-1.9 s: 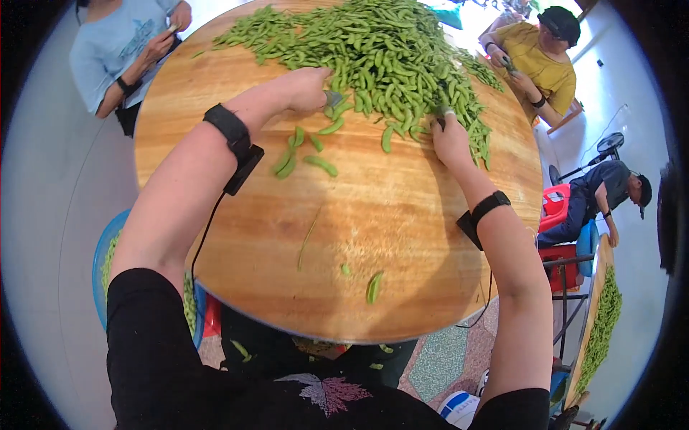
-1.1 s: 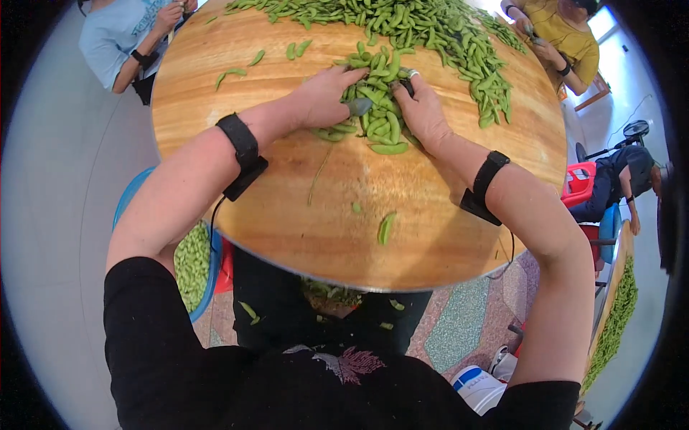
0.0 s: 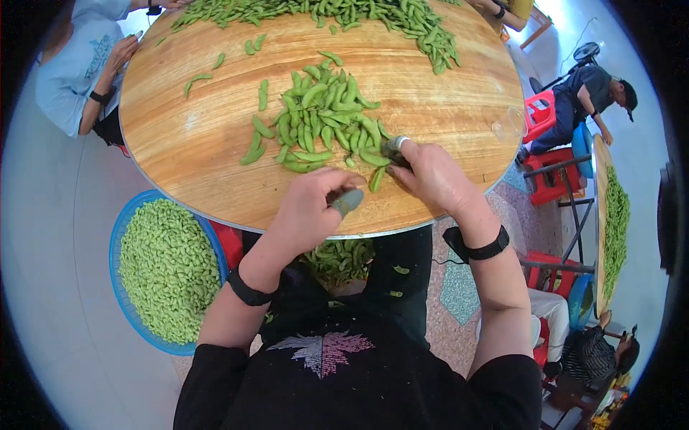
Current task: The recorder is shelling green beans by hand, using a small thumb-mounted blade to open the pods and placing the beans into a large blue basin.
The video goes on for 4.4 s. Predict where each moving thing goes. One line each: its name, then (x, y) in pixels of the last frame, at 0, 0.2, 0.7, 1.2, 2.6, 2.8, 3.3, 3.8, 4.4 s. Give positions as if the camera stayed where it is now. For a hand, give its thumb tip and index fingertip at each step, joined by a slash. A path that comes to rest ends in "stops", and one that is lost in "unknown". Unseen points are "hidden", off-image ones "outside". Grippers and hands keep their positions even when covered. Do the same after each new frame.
green bean pod: (375, 159) (382, 158) (371, 175) (366, 188) hidden hidden hidden hidden hidden
green bean pod: hidden hidden hidden hidden hidden (349, 164) (345, 169) (344, 183) (388, 188)
left hand: (354, 198)/(360, 181) (359, 183)/(361, 164) (362, 170)/(358, 160) (359, 178)/(360, 174) (339, 180)/(345, 166) (338, 175)/(345, 165) (337, 175)/(350, 161) (354, 180)/(354, 168) (353, 183)/(360, 170)
right hand: (396, 169)/(408, 157) (400, 171)/(411, 159) (391, 184)/(382, 193) (378, 198)/(374, 206) (349, 206)/(361, 207) (350, 200)/(363, 203) (353, 195)/(363, 196) (364, 171)/(360, 172) (405, 157)/(415, 146)

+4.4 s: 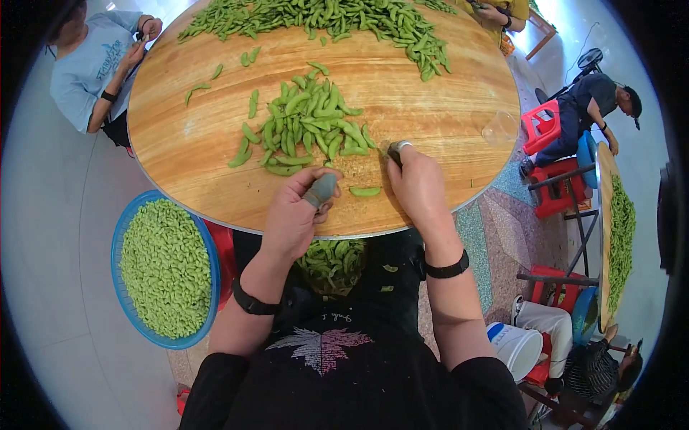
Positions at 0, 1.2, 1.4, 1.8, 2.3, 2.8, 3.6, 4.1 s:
green bean pod: (368, 137) (341, 189) (333, 188) (353, 209) hidden hidden hidden hidden
green bean pod: hidden (366, 137) (366, 137) (371, 145) (343, 196) (346, 199) (365, 192) hidden
green bean pod: hidden hidden hidden hidden (353, 135) (353, 135) (358, 131) (336, 191)
left hand: (330, 187)/(338, 174) (339, 195)/(335, 187) (334, 196)/(334, 188) (342, 216)/(351, 207) (331, 192)/(330, 185) (338, 195)/(340, 189) (351, 198)/(354, 185) (330, 178)/(332, 169)
right hand: (388, 163)/(399, 151) (353, 202)/(348, 205) (375, 161)/(378, 155) (381, 158)/(385, 152) (358, 202)/(353, 210) (361, 203)/(354, 208) (370, 147)/(378, 139) (355, 194)/(347, 207)

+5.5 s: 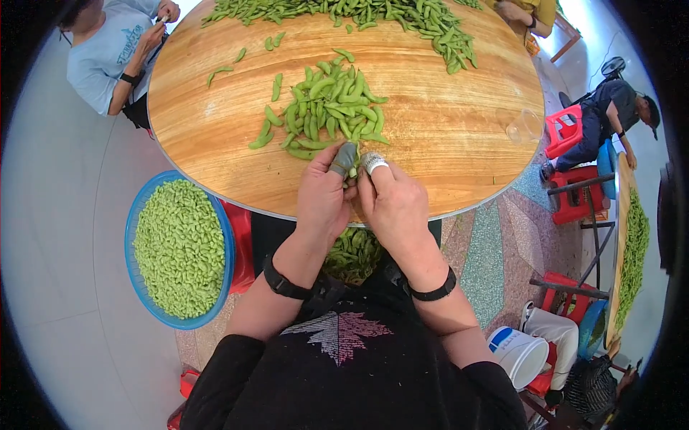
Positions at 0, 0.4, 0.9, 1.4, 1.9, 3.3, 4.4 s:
green bean pod: (353, 163) (350, 159) (380, 179) hidden hidden hidden hidden
green bean pod: (376, 139) (376, 139) (370, 144) (368, 165) (349, 194) (370, 222) hidden
left hand: (348, 156)/(350, 139) (350, 175)/(357, 147) (363, 181)/(365, 156) (361, 162)/(369, 156) (342, 189)/(350, 182) (349, 241)/(372, 199) (278, 176)/(284, 169)
right hand: (364, 177)/(370, 170) (368, 171)/(373, 168) (389, 153)/(399, 149) (385, 176)/(373, 184) (366, 196)/(353, 196) (372, 207)/(371, 188) (337, 163)/(348, 152)

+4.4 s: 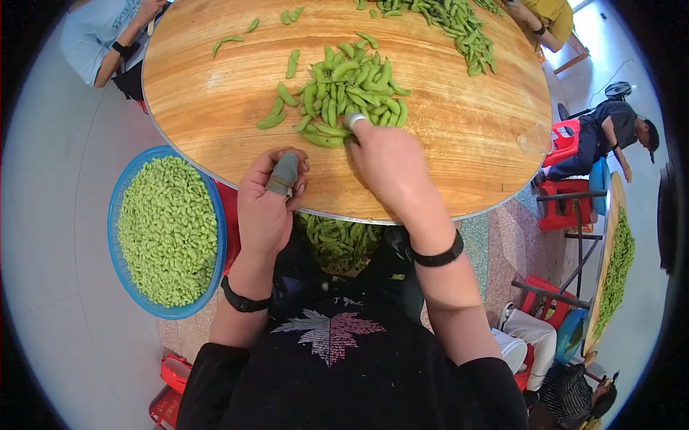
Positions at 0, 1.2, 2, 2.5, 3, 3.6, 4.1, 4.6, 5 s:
handful of shelled beans: (291, 185) (336, 157) hidden hidden hidden hidden hidden hidden hidden
green bean pod: hidden hidden hidden (344, 126) (344, 168) (360, 195) (358, 162) (361, 153) hidden
left hand: (290, 161)/(297, 154) (364, 158)/(360, 144) (351, 156)/(354, 136) (137, 214)/(133, 197) (325, 157)/(333, 143) (355, 170)/(366, 176) (354, 162)/(366, 151) (356, 155)/(367, 140) (364, 166)/(369, 152)
right hand: (352, 152)/(363, 142) (377, 166)/(377, 174) (377, 158)/(380, 155) (350, 158)/(359, 145) (359, 169)/(354, 169) (373, 191)/(361, 198) (379, 169)/(380, 173) (377, 168)/(379, 161) (388, 174)/(379, 189)

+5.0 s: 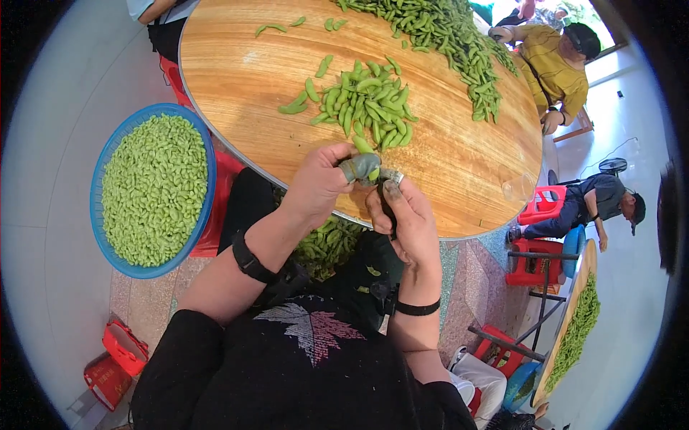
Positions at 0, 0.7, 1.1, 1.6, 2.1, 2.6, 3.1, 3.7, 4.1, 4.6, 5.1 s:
green bean pod: (366, 154) (359, 157) (401, 213) (401, 213) (401, 213) (401, 213) (401, 213) (401, 213) (401, 213) hidden hidden
green bean pod: hidden hidden hidden (400, 141) (390, 155) (377, 174) (376, 172) (382, 203) hidden hidden hidden
green bean pod: hidden hidden hidden hidden hidden hidden hidden (391, 129) (390, 171) (377, 178) (377, 159)
left hand: (367, 170)/(374, 159) (364, 175)/(369, 165) (365, 193)/(382, 179) (376, 183)/(393, 157) (374, 174)/(381, 166) (382, 163)/(385, 164) (381, 180)/(386, 166) (366, 200)/(384, 189) (379, 165)/(391, 154) (375, 163)/(367, 157) (386, 176)/(384, 166)
right hand: (388, 181)/(376, 193) (382, 176)/(371, 182) (412, 143)/(422, 144) (409, 155)/(414, 157) (387, 181)/(382, 171) (396, 187)/(385, 190) (394, 187)/(386, 192) (398, 141)/(406, 141) (406, 177)/(390, 175) (394, 189)/(378, 193) (386, 190)/(381, 196)

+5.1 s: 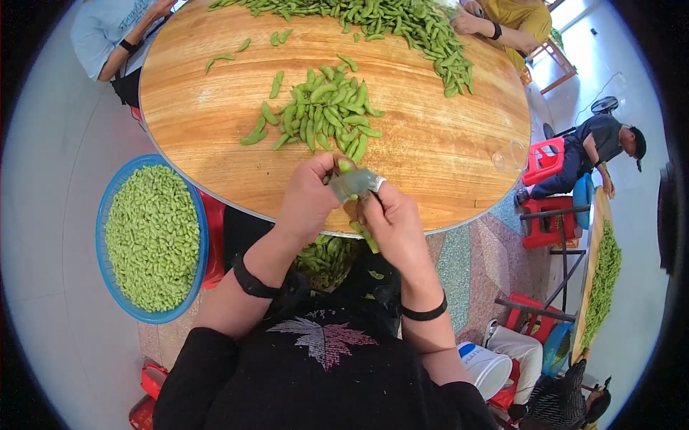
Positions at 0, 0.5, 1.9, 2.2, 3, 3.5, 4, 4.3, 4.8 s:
green bean pod: hidden hidden (370, 132) (370, 132) (356, 189) (350, 181) (368, 219) (368, 219) hidden
green bean pod: hidden hidden hidden hidden (355, 156) (355, 156) (356, 171) (365, 168) (353, 195)
handful of shelled beans: hidden (333, 168) hidden (320, 191) (321, 185) (329, 193) (329, 192) (329, 191) (319, 190)
left hand: (358, 184)/(355, 173) (356, 173)/(354, 156) (333, 163)/(345, 154) (331, 168)/(345, 151) (347, 186)/(349, 172) (356, 196)/(353, 189) (344, 216)/(362, 203) (353, 195)/(358, 179) (342, 187)/(344, 172)
right hand: (362, 197)/(360, 204) (368, 177)/(372, 184) (345, 189)/(342, 196) (384, 147)/(385, 141) (373, 195)/(362, 203) (367, 196)/(356, 200) (372, 175)/(377, 163) (379, 179)/(385, 174) (372, 204)/(356, 213)

